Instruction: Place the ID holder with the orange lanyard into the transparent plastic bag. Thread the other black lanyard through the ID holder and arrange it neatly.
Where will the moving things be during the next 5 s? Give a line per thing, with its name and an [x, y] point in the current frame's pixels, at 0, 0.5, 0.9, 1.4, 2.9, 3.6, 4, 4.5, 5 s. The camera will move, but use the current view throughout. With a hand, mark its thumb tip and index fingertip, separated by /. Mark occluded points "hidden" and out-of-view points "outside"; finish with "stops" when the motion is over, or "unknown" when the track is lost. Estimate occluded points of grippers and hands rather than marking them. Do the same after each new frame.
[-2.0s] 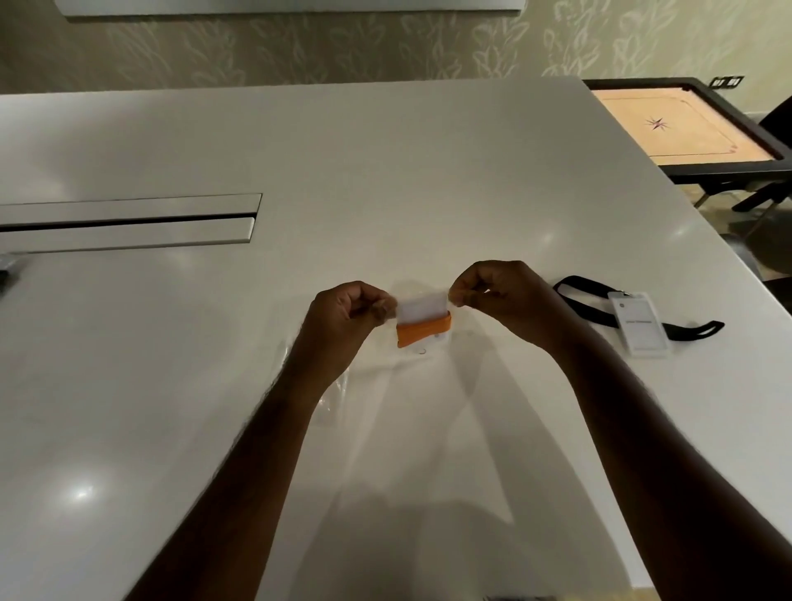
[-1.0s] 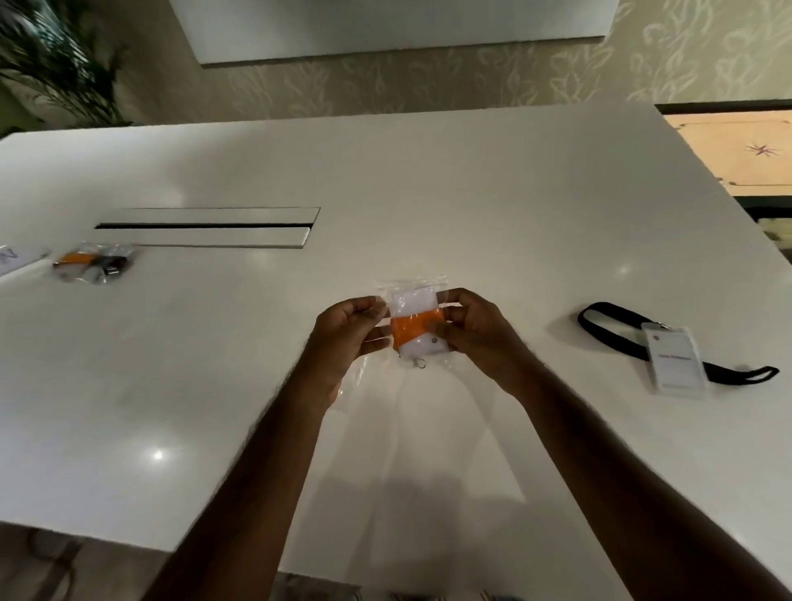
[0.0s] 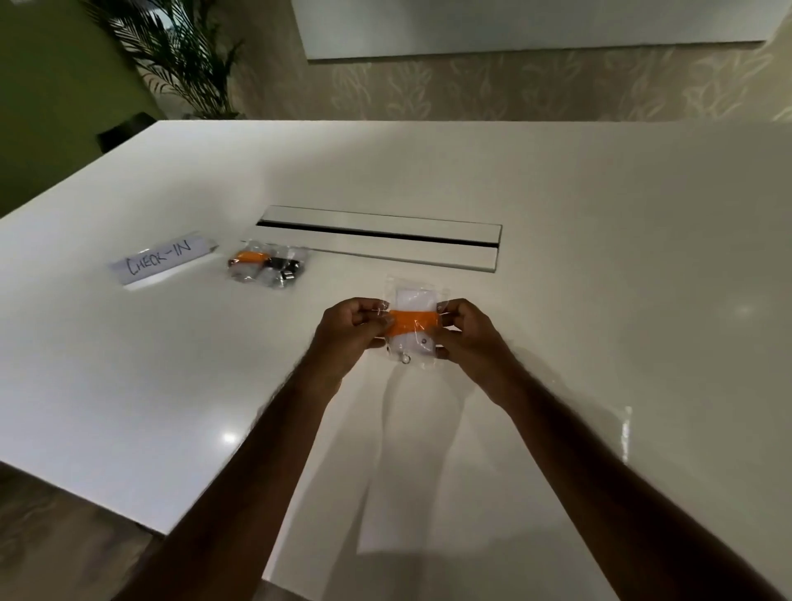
bagged ID holder with orange lanyard: [412, 323] [336, 289] [322, 272] stops
left hand: [390, 318]/[385, 307] [311, 283]/[310, 271] [301, 268]/[294, 254] [301, 271]/[294, 253] [532, 336]/[518, 300] [731, 436]/[708, 388] outside outside outside
right hand: [423, 326]/[431, 313] [342, 292]/[359, 279] [320, 280]/[344, 267] [312, 285]/[321, 276] [617, 345]/[625, 316] outside outside outside outside

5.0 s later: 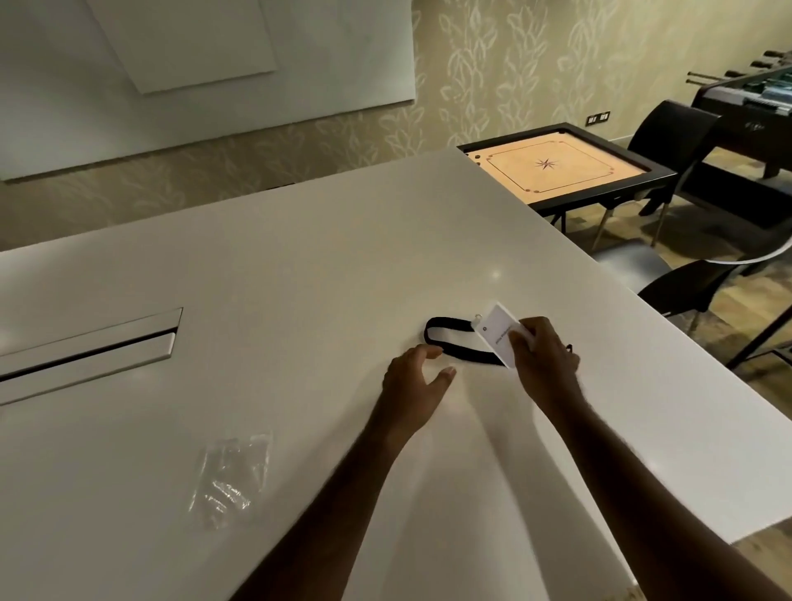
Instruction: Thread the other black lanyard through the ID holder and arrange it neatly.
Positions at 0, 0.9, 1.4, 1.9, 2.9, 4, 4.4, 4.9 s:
ID holder with black lanyard: [501, 333] [361, 360] [321, 349] [287, 352] [332, 379] [300, 333] [294, 329] [294, 327]
left hand: [449, 367]/[439, 351] [322, 360]/[325, 363] [271, 360]/[280, 358] [244, 365]/[243, 361] [268, 381]/[270, 370] [271, 342]/[266, 341] [265, 335]/[259, 335] [264, 333]/[258, 335]
right hand: [521, 336]/[518, 335] [401, 365]/[394, 349] [332, 363]/[336, 362] [270, 401]/[263, 385] [313, 300]/[297, 288] [327, 364]/[336, 346] [322, 348]/[323, 342] [325, 309]/[329, 280]

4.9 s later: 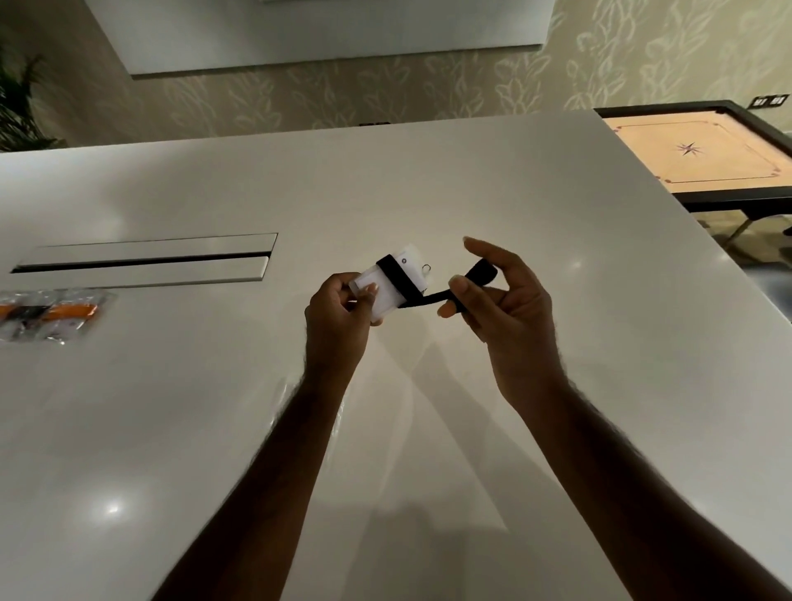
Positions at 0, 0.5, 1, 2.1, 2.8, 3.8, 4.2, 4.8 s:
ID holder with black lanyard: [392, 283] [420, 314] [429, 327] [391, 298] [407, 332] [418, 337] [415, 333] [421, 339]
left hand: [367, 284]/[360, 284] [398, 308]/[392, 300] [400, 316]/[400, 303] [367, 298]/[361, 289] [392, 320]/[390, 313] [392, 329]/[390, 317] [390, 332]/[386, 322] [395, 319]/[400, 311]
right hand: [456, 280]/[465, 247] [461, 245]/[445, 225] [448, 284]/[426, 276] [408, 336]/[412, 335] [417, 311]/[408, 312] [427, 311]/[407, 300] [422, 314]/[416, 300] [414, 320]/[420, 289]

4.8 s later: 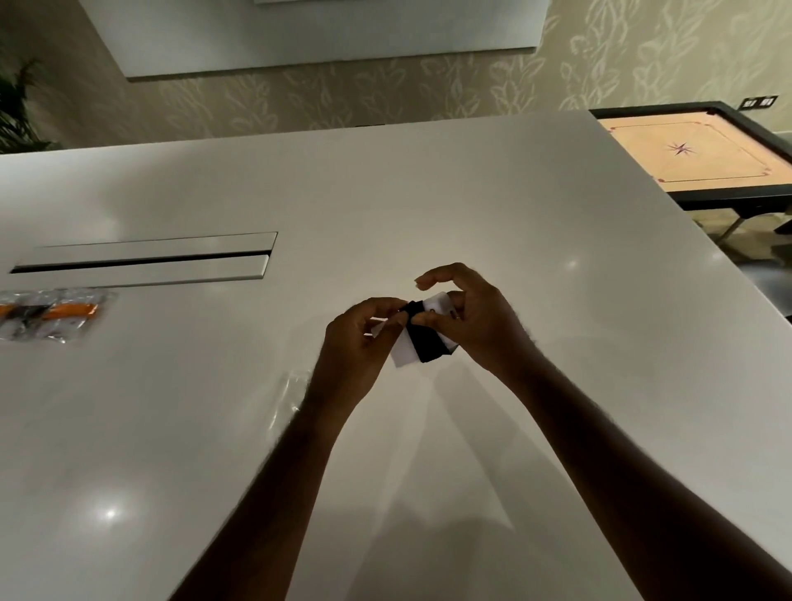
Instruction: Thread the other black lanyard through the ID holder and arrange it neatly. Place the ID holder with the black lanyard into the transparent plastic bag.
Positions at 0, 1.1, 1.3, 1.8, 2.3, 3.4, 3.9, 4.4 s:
ID holder with black lanyard: [423, 331] [417, 336] [416, 341] [410, 354] [423, 360] [431, 364] [414, 382] [386, 403]
transparent plastic bag: [290, 404] [290, 404] [290, 404] [290, 404] [274, 393] [309, 379] [298, 384] [300, 381]
left hand: [398, 311]/[402, 304] [391, 337]/[400, 335] [390, 341]/[393, 353] [351, 401]/[315, 380] [317, 419]/[346, 393] [336, 418]/[353, 392] [332, 409]/[345, 392] [339, 383]/[341, 388]
right hand: [416, 312]/[422, 281] [403, 333]/[394, 326] [399, 339]/[394, 328] [393, 358]/[392, 340] [419, 357]/[411, 349] [428, 362]/[420, 355] [411, 380]/[411, 351] [383, 400]/[378, 372]

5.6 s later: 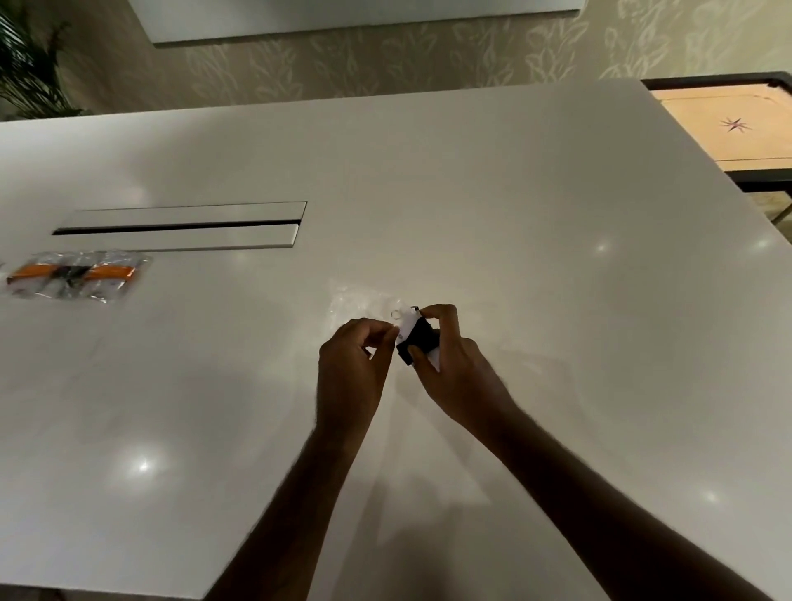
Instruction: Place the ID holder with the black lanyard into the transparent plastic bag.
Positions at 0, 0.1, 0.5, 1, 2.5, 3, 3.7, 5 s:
ID holder with black lanyard: [420, 340] [418, 340] [418, 337] [419, 335] [410, 347] [407, 340] [415, 356] [415, 346]
transparent plastic bag: [363, 312] [360, 310] [364, 301] [367, 302] [382, 343] [386, 360] [386, 366] [407, 358]
left hand: [392, 331]/[391, 330] [394, 327]/[392, 326] [397, 335]/[395, 331] [405, 333]/[404, 330] [392, 359]/[401, 332] [407, 354]/[407, 323] [405, 347]/[407, 325] [414, 347]/[413, 327]
right hand: [408, 344]/[421, 324] [405, 344]/[416, 325] [411, 342]/[416, 319] [410, 345]/[421, 331] [415, 354]/[416, 340] [407, 350]/[413, 344] [415, 362]/[416, 354] [410, 349]/[425, 352]

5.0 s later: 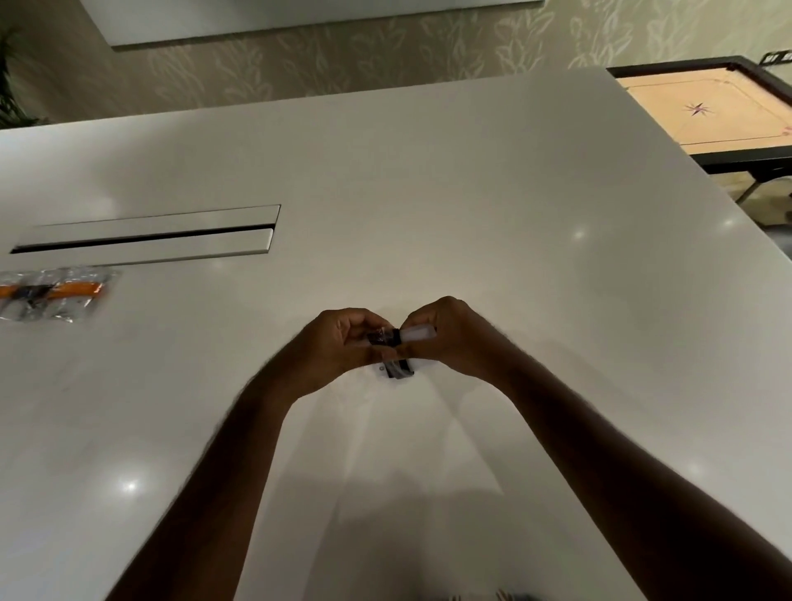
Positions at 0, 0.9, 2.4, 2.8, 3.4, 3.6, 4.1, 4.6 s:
ID holder with black lanyard: [397, 347] [393, 348] [429, 336] [442, 330] [448, 329] [450, 329] [460, 327] [458, 331]
transparent plastic bag: [390, 359] [389, 346] [428, 334] [439, 327] [447, 324] [450, 324] [459, 325] [457, 327]
left hand: [396, 348]/[394, 328] [389, 314]/[382, 310] [388, 309]/[393, 304] [401, 311]/[403, 308] [405, 306]/[411, 309] [412, 303]/[416, 306] [436, 305]/[438, 299] [436, 304]/[436, 299]
right hand: [392, 350]/[408, 352] [412, 315]/[417, 312] [456, 302]/[450, 301] [464, 298]/[462, 300] [481, 305]/[475, 302] [485, 302]/[479, 303] [455, 301]/[463, 307] [484, 298]/[469, 299]

